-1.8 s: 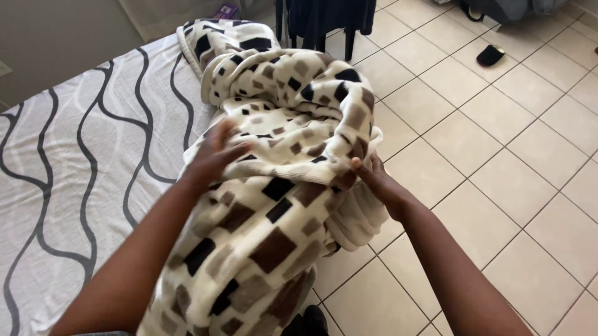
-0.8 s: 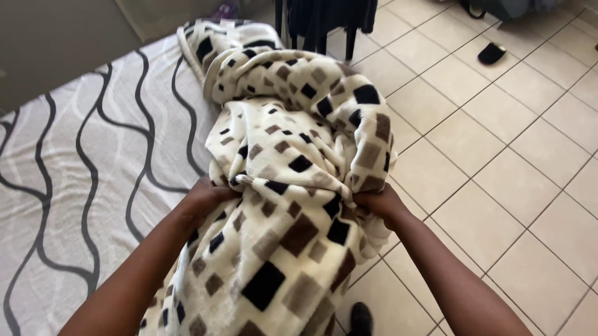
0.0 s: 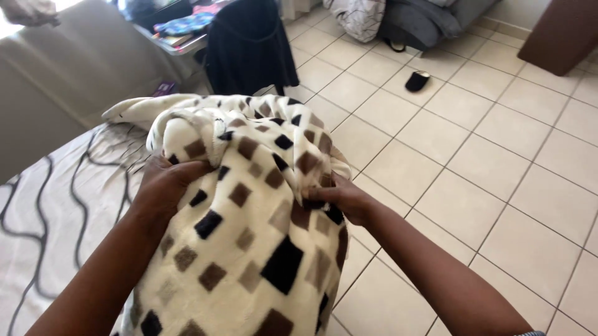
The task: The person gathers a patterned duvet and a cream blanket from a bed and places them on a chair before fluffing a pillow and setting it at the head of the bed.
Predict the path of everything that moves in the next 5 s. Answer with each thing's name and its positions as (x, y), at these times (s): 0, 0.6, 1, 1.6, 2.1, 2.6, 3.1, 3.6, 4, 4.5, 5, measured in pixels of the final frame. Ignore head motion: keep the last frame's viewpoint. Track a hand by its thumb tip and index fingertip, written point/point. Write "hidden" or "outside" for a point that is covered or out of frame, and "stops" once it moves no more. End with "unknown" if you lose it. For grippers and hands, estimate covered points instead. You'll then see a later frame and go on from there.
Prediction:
cream blanket with brown and black squares: (252, 205) (278, 162) (316, 115) (368, 70) (401, 47) (413, 9) outside outside outside (386, 23) (384, 23)
left hand: (211, 165)/(214, 151) (262, 109)/(265, 93) (302, 59)/(304, 47) (343, 29)/(346, 16) (383, 6)/outside outside outside outside outside outside outside
right hand: (309, 191)/(300, 180) (331, 168)/(333, 153) (360, 124)/(365, 113) (396, 83)/(400, 66) (420, 58)/(423, 47) (422, 27)/(423, 17) (406, 5)/outside (387, 8)/(386, 5) (391, 5)/(387, 4) (408, 12)/(400, 25) (382, 41)/(382, 16)

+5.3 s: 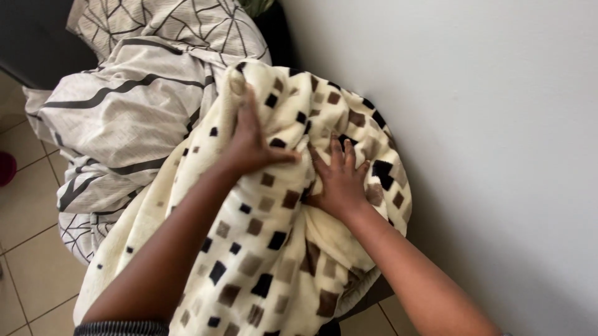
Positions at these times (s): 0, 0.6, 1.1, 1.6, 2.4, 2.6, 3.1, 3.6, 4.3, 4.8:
cream blanket with brown and black squares: (276, 201) (249, 241) (249, 241) (249, 241) (249, 241) (249, 241) hidden hidden hidden hidden
left hand: (296, 150)/(249, 87) (268, 204)/(234, 159) outside outside unknown
right hand: (312, 194)/(311, 149) (304, 196)/(306, 132) (183, 315)/(124, 266) outside outside outside unknown

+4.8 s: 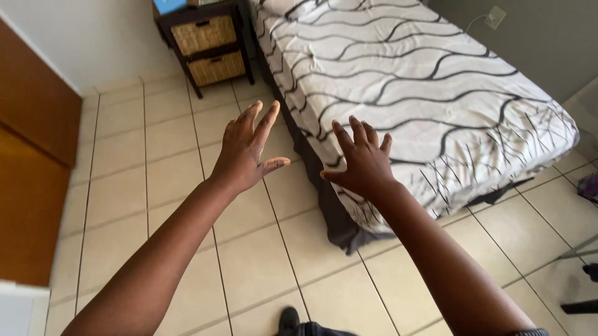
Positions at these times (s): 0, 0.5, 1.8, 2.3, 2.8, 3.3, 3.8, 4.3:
white pillow with wavy black lines: (288, 7) (288, 7) (288, 7) (288, 7) outside (324, 5) (356, 8) (419, 67)
left hand: (289, 161)/(274, 100) (283, 90)/(273, 36) outside outside outside outside outside outside
right hand: (323, 176)/(334, 120) (311, 110)/(324, 63) (296, 0)/outside outside outside outside/(362, 7) outside (413, 3)/(444, 21)

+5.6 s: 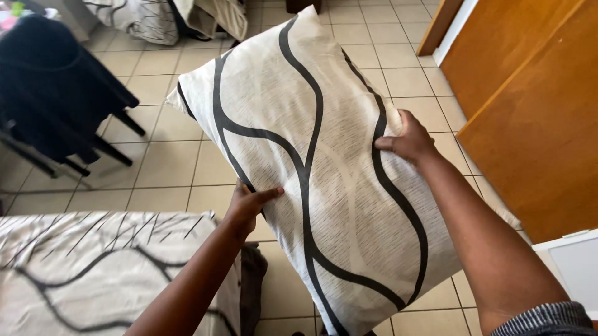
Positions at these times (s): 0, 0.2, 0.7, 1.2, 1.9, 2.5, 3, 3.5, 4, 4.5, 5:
white pillow with wavy black lines: (322, 173) (332, 153) (336, 125) (334, 115) (331, 111) (326, 100) (320, 93) (313, 79) (301, 71) (292, 70) (284, 69)
left hand: (280, 191)/(256, 175) (295, 168)/(275, 153) (304, 139)/(288, 130) (305, 130)/(287, 125) (305, 126)/(287, 120) (304, 115)/(287, 116) (303, 107)/(285, 113) (300, 95)/(283, 104) (292, 87)/(274, 97) (286, 82)/(270, 93) (283, 77)/(267, 89)
right hand: (377, 145)/(391, 113) (383, 128)/(400, 98) (377, 104)/(390, 80) (373, 94)/(386, 70) (370, 89)/(380, 66) (354, 79)/(360, 59) (338, 73)/(340, 54) (325, 58)/(321, 44) (311, 55)/(305, 42) (299, 54)/(293, 42) (291, 60)/(284, 45)

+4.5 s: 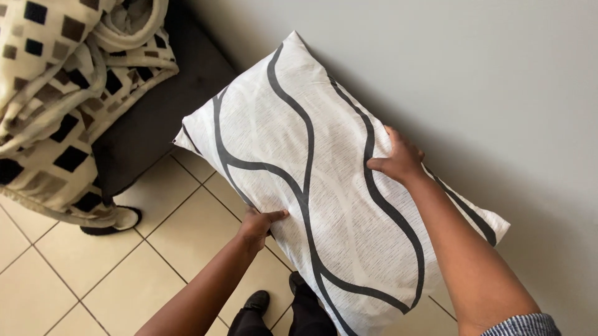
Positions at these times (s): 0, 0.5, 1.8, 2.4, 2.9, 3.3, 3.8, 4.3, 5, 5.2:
white pillow with wavy black lines: (322, 191) (302, 186) hidden hidden hidden hidden hidden hidden hidden hidden
left hand: (287, 213)/(261, 201) (275, 211)/(245, 202) outside unknown
right hand: (370, 166)/(387, 124) (345, 164)/(363, 119) outside unknown

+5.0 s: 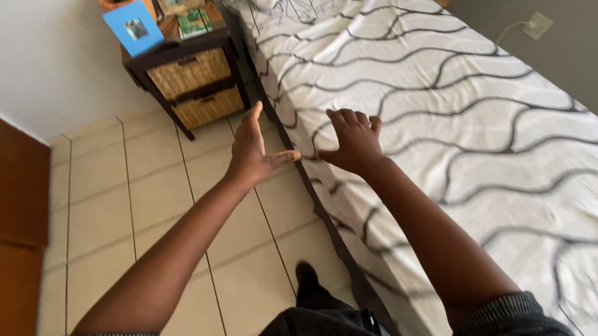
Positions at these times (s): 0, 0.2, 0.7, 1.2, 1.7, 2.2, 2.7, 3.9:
left hand: (301, 160)/(258, 103) (292, 121)/(253, 73) (266, 42)/(239, 1) outside outside outside outside outside
right hand: (320, 160)/(330, 114) (310, 124)/(320, 83) (285, 54)/(295, 22) (267, 17)/outside outside outside/(301, 3) outside/(311, 12) outside

